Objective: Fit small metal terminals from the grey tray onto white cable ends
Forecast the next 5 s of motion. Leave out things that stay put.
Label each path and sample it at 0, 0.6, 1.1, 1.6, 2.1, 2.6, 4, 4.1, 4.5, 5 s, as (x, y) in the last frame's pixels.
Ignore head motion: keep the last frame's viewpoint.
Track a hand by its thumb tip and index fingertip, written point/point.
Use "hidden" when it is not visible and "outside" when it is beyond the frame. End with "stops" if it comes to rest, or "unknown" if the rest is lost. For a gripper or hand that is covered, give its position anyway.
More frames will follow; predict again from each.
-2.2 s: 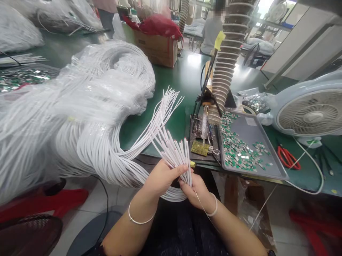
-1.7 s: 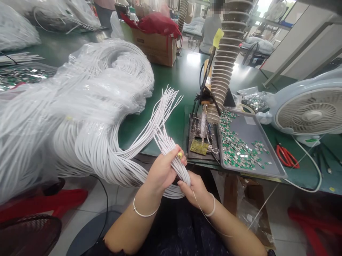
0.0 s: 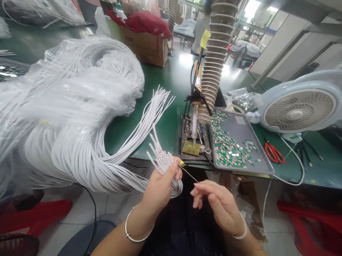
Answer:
bundle of white cables: (166, 166) (172, 168) (172, 159) (174, 159) (176, 161) (176, 163) (178, 159) (177, 158) (178, 152) (179, 152)
thin solder wire: (191, 176) (227, 194) (245, 177) (238, 176) (207, 182) (208, 178) (215, 182) (218, 182) (222, 185) (216, 179)
small green terminal board with metal plug: hidden hidden hidden (226, 149) (193, 162) (196, 162) (196, 159) (194, 157) (195, 152) (196, 150)
left hand: (160, 161)/(161, 161) (167, 165)/(170, 165) (168, 154)/(168, 155) (168, 155)/(170, 155) (171, 158)/(173, 167) (172, 160)/(174, 168) (174, 157)/(174, 157) (172, 156)/(172, 154) (174, 151)/(173, 150) (174, 150)/(174, 149)
right hand: (193, 196)/(179, 187) (192, 178)/(178, 170) (209, 154)/(207, 156) (208, 152)/(206, 153) (180, 163)/(175, 162) (183, 162)/(177, 160) (187, 162)/(181, 157) (191, 162)/(185, 156) (189, 165)/(190, 154) (186, 163)/(181, 156)

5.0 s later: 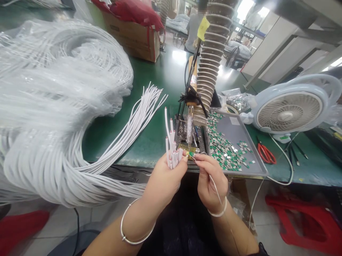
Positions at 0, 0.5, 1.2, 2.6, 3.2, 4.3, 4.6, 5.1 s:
bundle of white cables: (174, 156) (173, 155) (173, 155) (174, 155) (174, 161) (170, 151) stops
thin solder wire: (215, 187) (213, 185) (211, 186) (212, 185) (211, 181) (212, 180) (212, 180) (210, 185)
small green terminal board with metal plug: (192, 154) (193, 152) (192, 153) (192, 153) (193, 162) (191, 152) stops
left hand: (169, 155)/(168, 154) (167, 152)/(168, 152) (167, 154)/(167, 152) (168, 153)/(168, 151) (169, 161)/(170, 163) (167, 151)/(169, 154) (167, 151)/(169, 157) (166, 153)/(166, 156)
right hand: (182, 169)/(177, 163) (181, 166)/(175, 160) (179, 166)/(175, 160) (180, 166)/(174, 160) (181, 163)/(175, 161) (175, 155)/(172, 154) (175, 156)/(173, 154) (174, 159)/(172, 158)

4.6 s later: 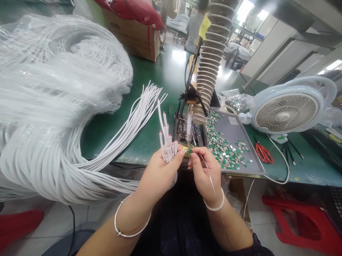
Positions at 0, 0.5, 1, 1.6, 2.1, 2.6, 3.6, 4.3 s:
right hand: (174, 155)/(172, 152) (172, 157)/(171, 156) (174, 153)/(172, 153) (171, 155)/(170, 154) (176, 156)/(170, 158) (182, 159)/(179, 148) (180, 160)/(173, 155) (179, 164)/(171, 160)

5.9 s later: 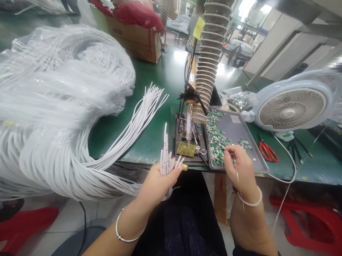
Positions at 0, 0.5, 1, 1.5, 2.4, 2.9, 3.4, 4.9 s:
bundle of white cables: (167, 165) (171, 163) (174, 162) (174, 161) (172, 152) (173, 150) (172, 148) (174, 160)
thin solder wire: (237, 174) (218, 178) (207, 178) (207, 178) (211, 184) (210, 180) (210, 180) (202, 180)
small green terminal board with metal plug: (223, 150) (202, 160) (192, 159) (192, 160) (190, 153) (192, 149) (192, 148) (190, 161)
left hand: (165, 164)/(161, 171) (165, 162)/(166, 162) (169, 161)/(170, 163) (169, 162)/(170, 161) (167, 154)/(167, 154) (168, 153)/(169, 152) (168, 153)/(169, 151) (171, 162)/(169, 167)
right hand: (207, 152)/(204, 153) (188, 161)/(183, 163) (179, 160)/(173, 161) (179, 161)/(173, 162) (180, 166)/(174, 159) (181, 161)/(175, 156) (181, 161)/(174, 155) (178, 164)/(171, 159)

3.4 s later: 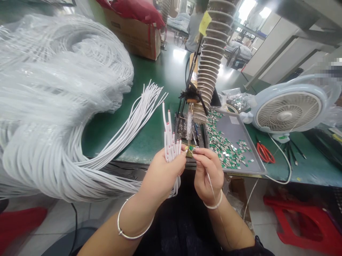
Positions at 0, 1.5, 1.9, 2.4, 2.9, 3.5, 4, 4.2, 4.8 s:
bundle of white cables: (172, 149) (173, 160) (172, 153) (173, 145) (172, 145) (171, 150) (171, 154) (171, 152) (171, 148)
thin solder wire: (210, 181) (202, 181) (213, 182) (212, 180) (213, 180) (210, 182) (212, 184) (212, 182) (210, 178)
small green terminal board with metal plug: (192, 149) (190, 162) (186, 153) (187, 145) (187, 145) (186, 149) (190, 155) (190, 153) (191, 149)
left hand: (167, 153)/(168, 151) (170, 163)/(168, 168) (167, 157)/(168, 156) (168, 149)/(168, 152) (168, 148)/(167, 150) (167, 154)/(165, 156) (166, 155)/(161, 169) (167, 154)/(161, 168) (168, 150)/(162, 165)

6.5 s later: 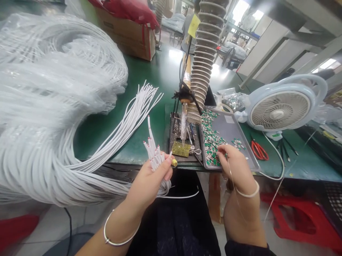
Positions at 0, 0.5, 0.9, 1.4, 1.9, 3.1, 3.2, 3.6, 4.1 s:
bundle of white cables: (157, 159) (159, 160) (165, 162) (167, 161) (169, 162) (167, 154) (167, 154) (167, 150) (166, 149)
thin solder wire: (230, 171) (230, 172) (222, 176) (204, 174) (206, 178) (205, 179) (205, 179) (202, 176) (202, 174)
small green terminal board with metal plug: hidden (214, 148) (203, 157) (188, 159) (187, 160) (186, 152) (186, 152) (187, 149) (186, 147)
left hand: (153, 157)/(153, 162) (155, 159)/(155, 163) (160, 159)/(161, 163) (162, 159)/(165, 162) (165, 161)/(166, 160) (163, 153)/(163, 153) (163, 153)/(163, 153) (163, 150)/(164, 151) (162, 150)/(163, 150)
right hand: (200, 151)/(197, 149) (197, 149)/(195, 148) (188, 158)/(186, 160) (174, 164)/(171, 159) (173, 164)/(170, 162) (178, 165)/(171, 158) (177, 165)/(170, 158) (176, 161)/(169, 154) (175, 160)/(168, 153)

